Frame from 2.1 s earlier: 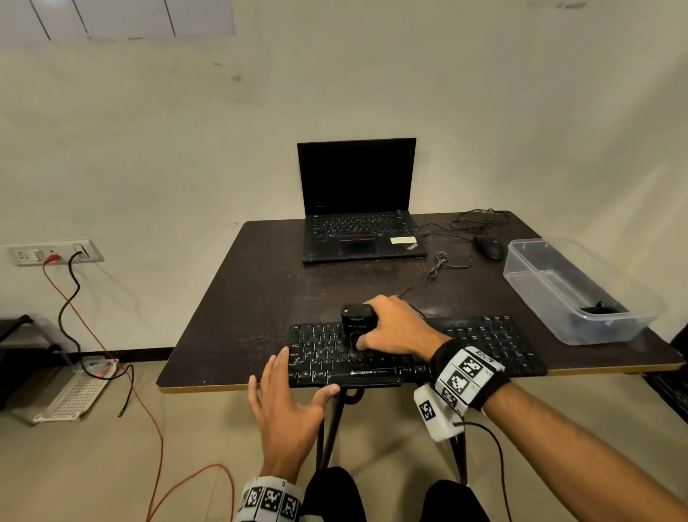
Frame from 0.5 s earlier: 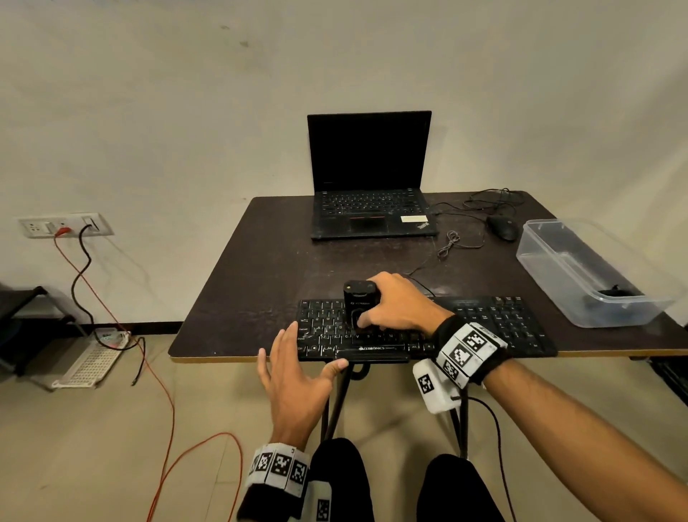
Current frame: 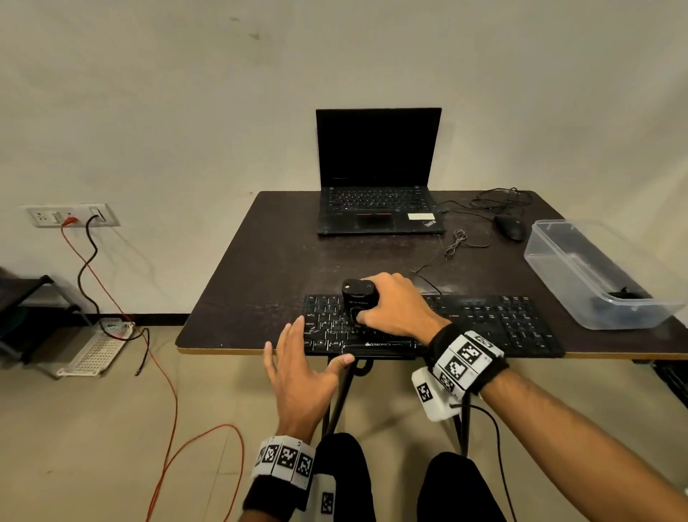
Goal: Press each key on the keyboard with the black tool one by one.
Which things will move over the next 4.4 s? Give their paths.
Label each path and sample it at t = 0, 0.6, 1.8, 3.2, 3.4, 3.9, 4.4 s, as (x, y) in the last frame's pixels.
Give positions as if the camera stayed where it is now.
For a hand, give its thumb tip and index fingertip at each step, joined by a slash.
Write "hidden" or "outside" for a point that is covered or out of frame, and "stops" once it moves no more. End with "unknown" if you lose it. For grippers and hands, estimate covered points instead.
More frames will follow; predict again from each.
small black handheld tool: (359, 298) (358, 299) (342, 301) (330, 301) (327, 298) (313, 304) (315, 303)
right hand: (360, 318)/(363, 311) (360, 319)/(362, 309) (347, 320)/(349, 310) (337, 324)/(336, 311) (332, 319)/(337, 308) (318, 324)/(324, 314) (320, 323)/(324, 314)

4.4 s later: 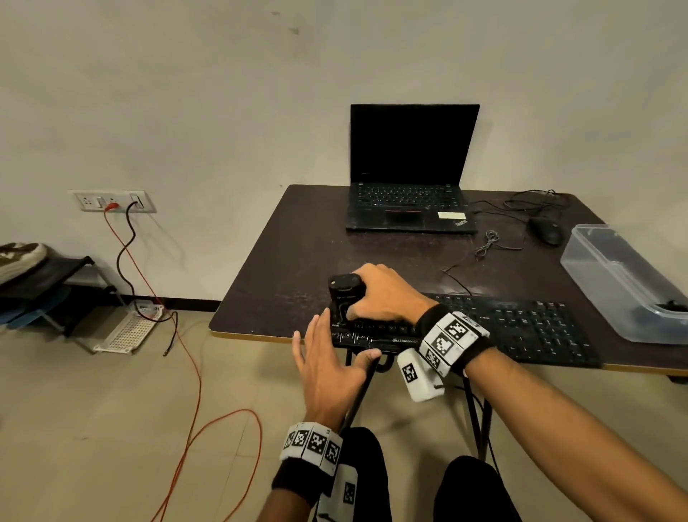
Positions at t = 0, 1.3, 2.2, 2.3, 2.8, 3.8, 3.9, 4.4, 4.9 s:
small black handheld tool: (345, 294) (351, 288) (364, 298) (367, 298) (366, 305) (365, 291) (366, 300) (377, 302) (391, 303)
right hand: (350, 314)/(354, 305) (348, 303)/(345, 295) (363, 319)/(367, 307) (365, 320)/(368, 308) (364, 327)/(365, 316) (362, 314)/(366, 301) (364, 323)/(369, 311) (376, 323)/(381, 311) (389, 323)/(394, 312)

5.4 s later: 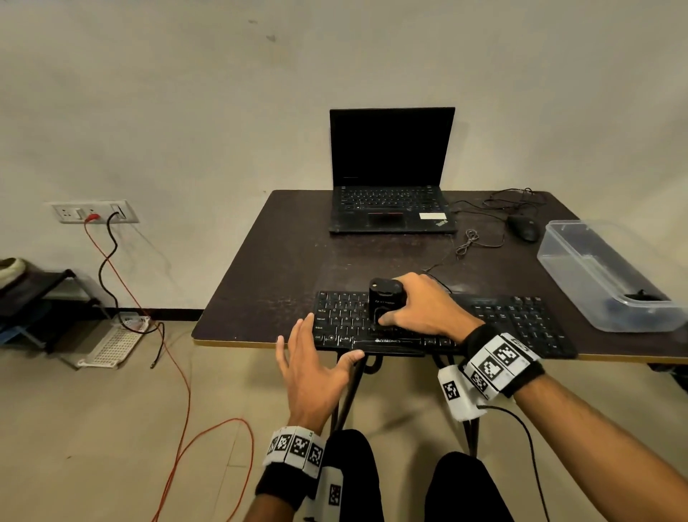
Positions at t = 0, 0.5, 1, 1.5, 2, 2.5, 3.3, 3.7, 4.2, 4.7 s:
small black handheld tool: (386, 299) (398, 296) (408, 298) (412, 302) (421, 305) (423, 311) (430, 314) (442, 307) (451, 316) (452, 319)
left hand: (361, 347)/(310, 312) (362, 348)/(311, 313) (361, 348)/(311, 313) (361, 348)/(311, 313) (362, 349)/(312, 313) (361, 346)/(312, 314) (360, 350)/(313, 314) (383, 353)/(335, 297) (409, 360)/(384, 291) (408, 359)/(384, 289)
right hand: (380, 324)/(385, 311) (391, 320)/(395, 307) (400, 320)/(405, 309) (406, 325)/(410, 312) (414, 328)/(421, 316) (418, 333)/(423, 319) (420, 333)/(425, 319) (429, 322)/(437, 304) (438, 328)/(441, 307) (441, 331)/(442, 305)

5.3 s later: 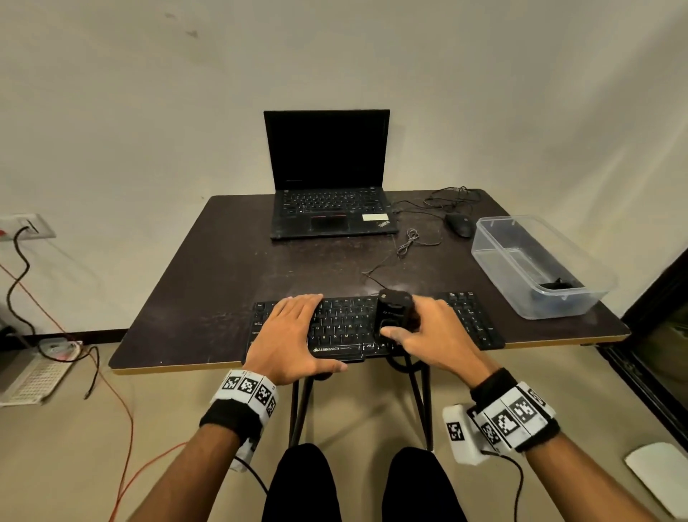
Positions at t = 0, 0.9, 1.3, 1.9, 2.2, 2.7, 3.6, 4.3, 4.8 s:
small black handheld tool: (394, 312) (411, 307) (404, 319) (425, 307) (438, 304) (441, 307) (454, 308) (419, 332) (411, 328)
right hand: (383, 329)/(387, 309) (400, 322)/(403, 306) (392, 334)/(390, 312) (413, 321)/(413, 302) (424, 320)/(423, 302) (427, 322)/(428, 305) (440, 322)/(444, 306) (408, 345)/(413, 329) (402, 339)/(406, 322)

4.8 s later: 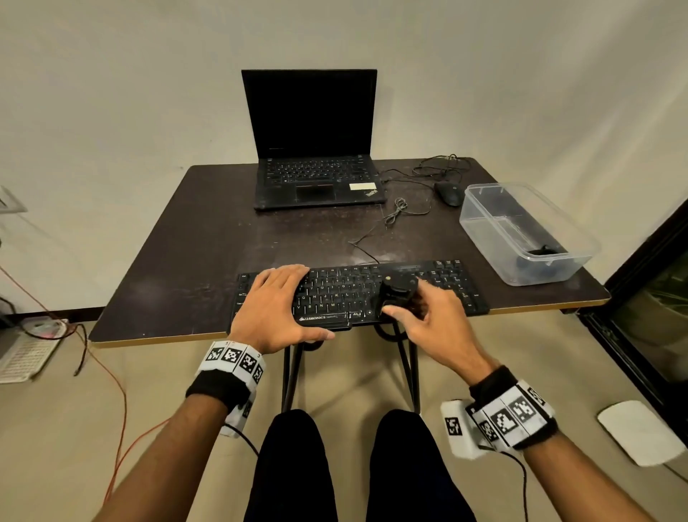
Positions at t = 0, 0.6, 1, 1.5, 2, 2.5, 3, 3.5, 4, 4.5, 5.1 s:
small black handheld tool: (397, 295) (396, 300) (399, 283) (381, 287) (372, 298) (359, 299) (357, 293) (355, 288) (351, 288) (345, 281) (344, 285)
right hand: (388, 305)/(392, 289) (386, 313)/(388, 293) (387, 300)/(390, 279) (374, 300)/(374, 279) (365, 312)/(363, 291) (354, 313)/(352, 291) (353, 306)/(351, 285) (353, 304)/(350, 285) (347, 303)/(344, 283) (338, 297)/(335, 273) (337, 299)/(335, 275)

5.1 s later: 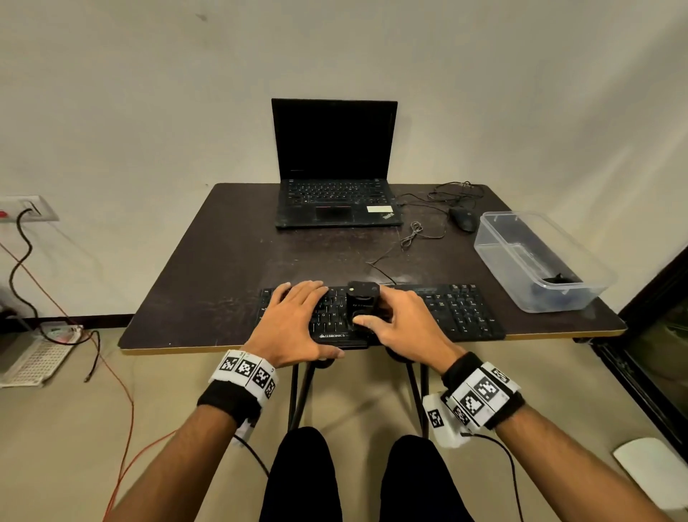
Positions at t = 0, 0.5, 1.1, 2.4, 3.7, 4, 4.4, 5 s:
small black handheld tool: (363, 303) (350, 305) (354, 300) (319, 315) (286, 317) (281, 319) (291, 299) (277, 300)
left hand: (344, 353)/(325, 286) (293, 353)/(267, 283) (293, 351)/(263, 282) (295, 351)/(267, 286) stops
right hand: (357, 317)/(355, 293) (342, 322)/(343, 304) (344, 314)/(347, 298) (311, 329)/(310, 309) (283, 332)/(282, 314) (278, 333)/(277, 314) (284, 317)/(281, 294) (271, 315)/(270, 292)

